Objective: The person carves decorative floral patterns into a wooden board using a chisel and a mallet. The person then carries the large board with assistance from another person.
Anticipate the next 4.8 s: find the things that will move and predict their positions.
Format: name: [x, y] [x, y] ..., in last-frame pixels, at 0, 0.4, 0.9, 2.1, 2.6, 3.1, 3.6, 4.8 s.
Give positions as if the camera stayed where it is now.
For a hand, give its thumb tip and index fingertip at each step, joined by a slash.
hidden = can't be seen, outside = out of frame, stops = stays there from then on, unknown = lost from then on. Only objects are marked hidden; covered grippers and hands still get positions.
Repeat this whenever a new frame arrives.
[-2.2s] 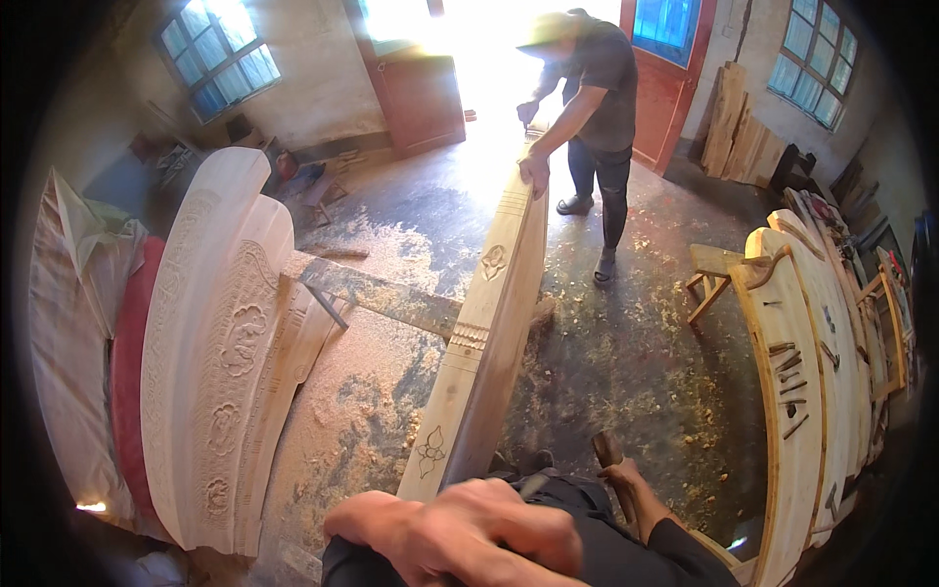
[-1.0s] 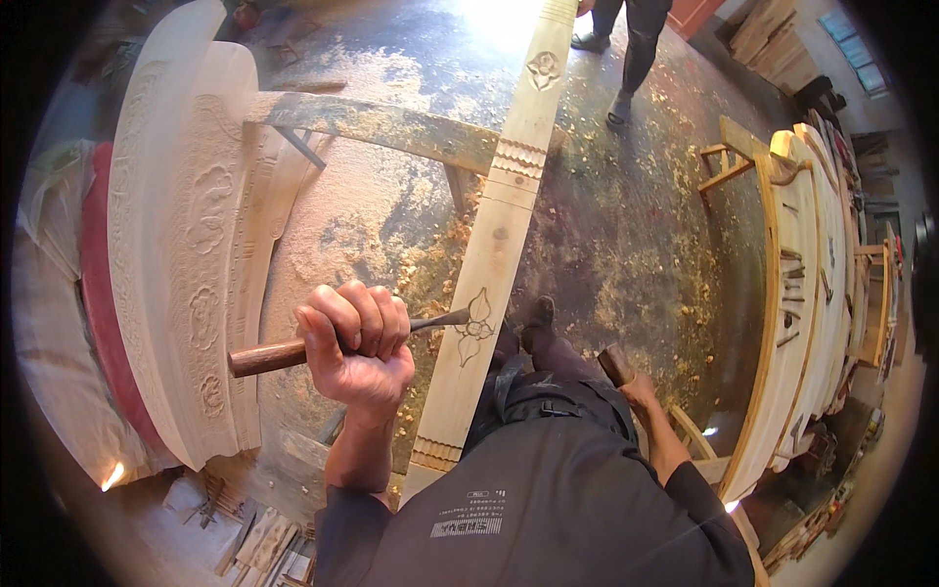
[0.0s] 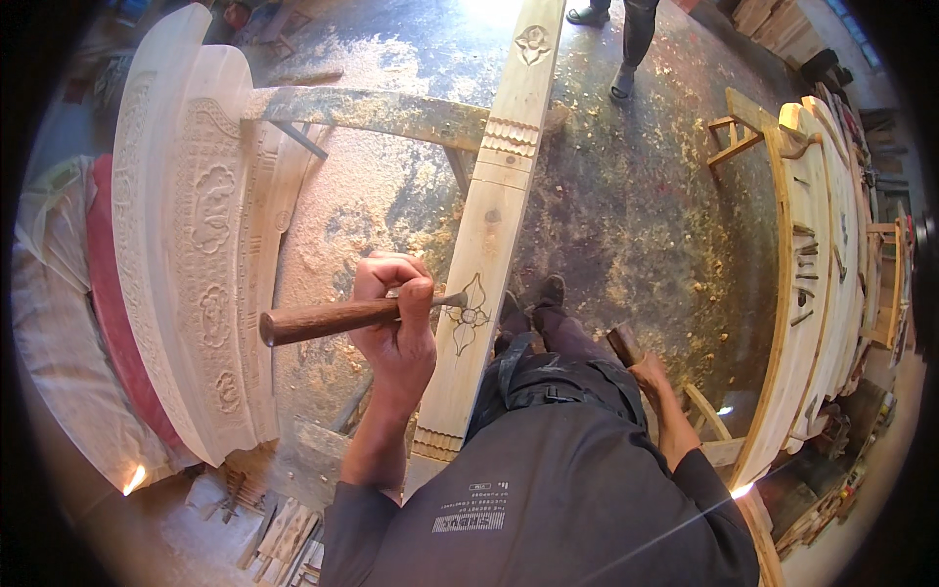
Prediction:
wooden-handled chisel: [367, 313] [353, 313] [363, 306] [479, 330] [594, 323] [586, 294] [579, 275] [498, 203]
left hand: [420, 278]/[413, 287] [438, 298]/[421, 296] [449, 299]/[433, 290] [496, 321]/[477, 274] [629, 334]/[635, 296] [621, 310]/[622, 257] [611, 286]/[609, 230] [505, 272]/[489, 243]

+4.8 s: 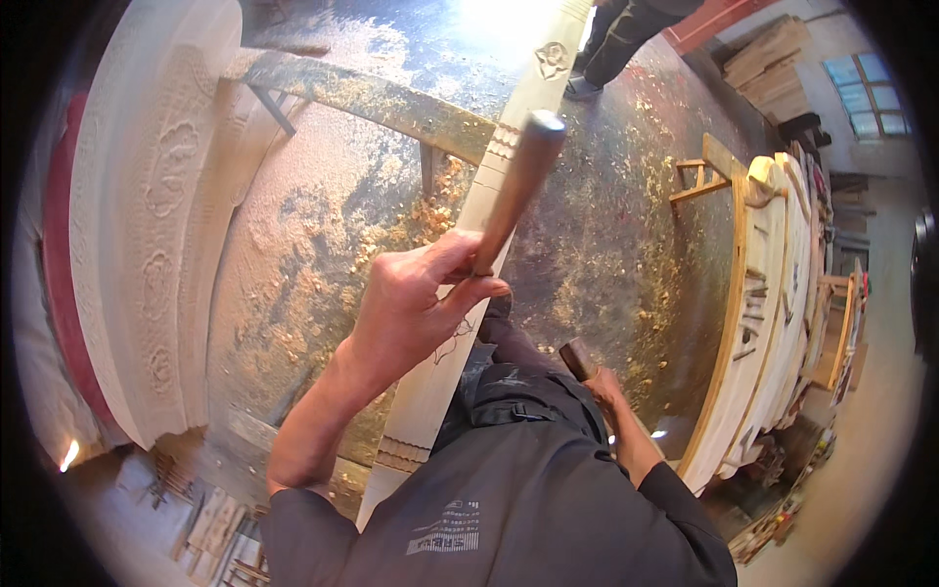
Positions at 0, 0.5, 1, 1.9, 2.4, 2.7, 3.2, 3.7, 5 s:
wooden-handled chisel: [506, 213] [336, 274] [339, 296] [395, 276] [462, 277] [554, 282] [565, 293] [572, 302] [549, 323]
wooden mallet: [582, 365] [574, 374] [571, 373] [635, 245] [615, 240] [679, 257] [804, 267] [808, 266] [811, 262]
left hand: [502, 285]/[490, 253] [432, 288]/[425, 279] [435, 296]/[429, 286] [463, 293]/[456, 283] [473, 290]/[463, 277] [591, 329]/[556, 252] [667, 304]/[650, 254] [671, 319]/[661, 270] [648, 359]/[617, 315]
right hand: [577, 384]/[589, 377] [568, 393]/[576, 385] [566, 394]/[575, 386] [622, 279]/[648, 234] [661, 238]/[669, 122] [691, 261]/[737, 176] [754, 277]/[812, 237] [758, 277]/[790, 264] [776, 256]/[810, 221]

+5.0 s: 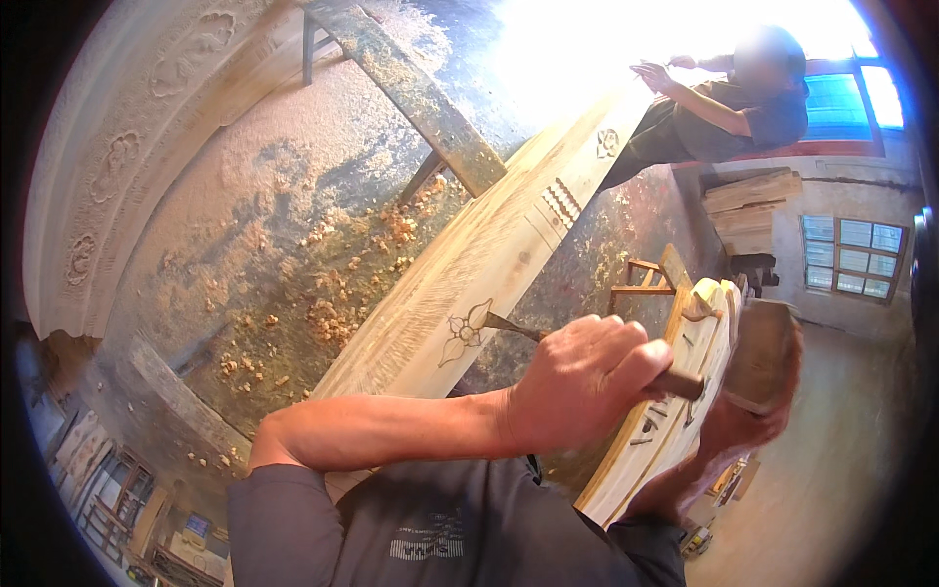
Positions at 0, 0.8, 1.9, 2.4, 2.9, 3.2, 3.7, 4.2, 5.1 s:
wooden-handled chisel: [593, 354] [595, 356] [584, 373] [580, 370] [589, 371] [586, 370] [587, 359] [636, 437] [334, 321]
wooden mallet: [760, 360] [780, 409] [776, 407] [727, 412] [746, 399] [771, 419] [824, 447] [742, 378] [540, 365]
left hand: [659, 395]/[656, 358] [665, 408]/[650, 361] [650, 432]/[633, 385] [652, 422]/[634, 381] [654, 431]/[634, 381] [653, 433]/[618, 384] [655, 416]/[616, 368] [672, 508]/[661, 466] [411, 367]/[406, 357]
right hand: [737, 351]/[767, 333] [753, 383]/[792, 353] [744, 365]/[777, 353] [728, 385]/[778, 359] [733, 377]/[768, 358] [728, 374]/[780, 368] [825, 433]/[866, 419] [699, 365]/[727, 346] [517, 381]/[531, 362]

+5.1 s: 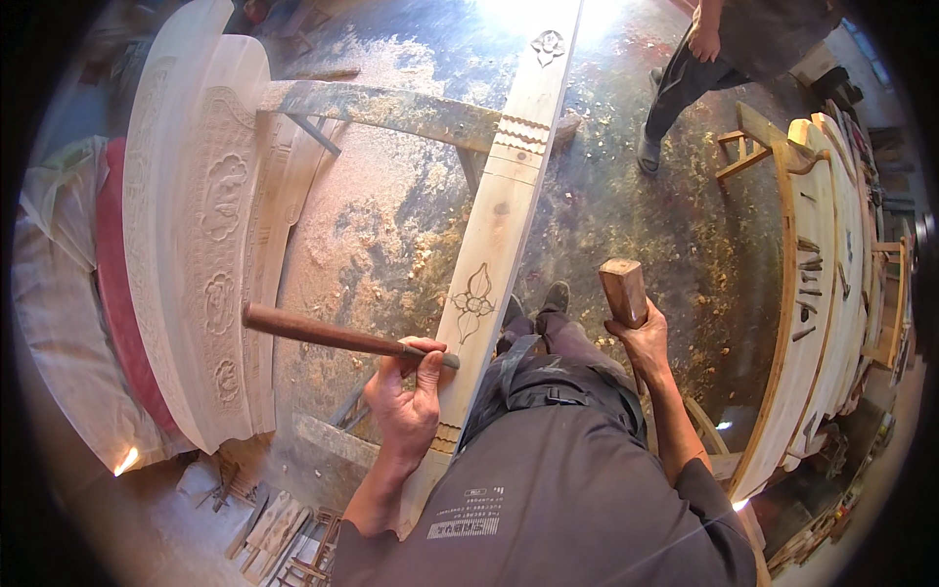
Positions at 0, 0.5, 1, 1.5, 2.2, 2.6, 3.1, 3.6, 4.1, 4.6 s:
wooden-handled chisel: [352, 339] [350, 339] [355, 316] [351, 331] [362, 354] [374, 355] [405, 333] [331, 389] [415, 396] [537, 394]
wooden mallet: [627, 298] [612, 297] [608, 301] [606, 303] [602, 300] [603, 261] [353, 380] [486, 312] [477, 323] [807, 346]
left hand: [433, 352]/[428, 345] [442, 330]/[433, 320] [446, 318]/[441, 310] [442, 326]/[436, 316] [450, 332]/[449, 322] [459, 332]/[459, 321] [446, 333]/[449, 323] [460, 338]/[455, 316] [537, 352]/[530, 341] [608, 417]/[552, 409]
right hand: [607, 324]/[618, 298] [595, 326]/[606, 296] [595, 328]/[604, 301] [593, 329]/[602, 304] [590, 326]/[599, 297] [600, 275]/[616, 233] [439, 305]/[379, 224] [405, 372]/[396, 310] [514, 288]/[417, 200] [701, 297]/[780, 230]

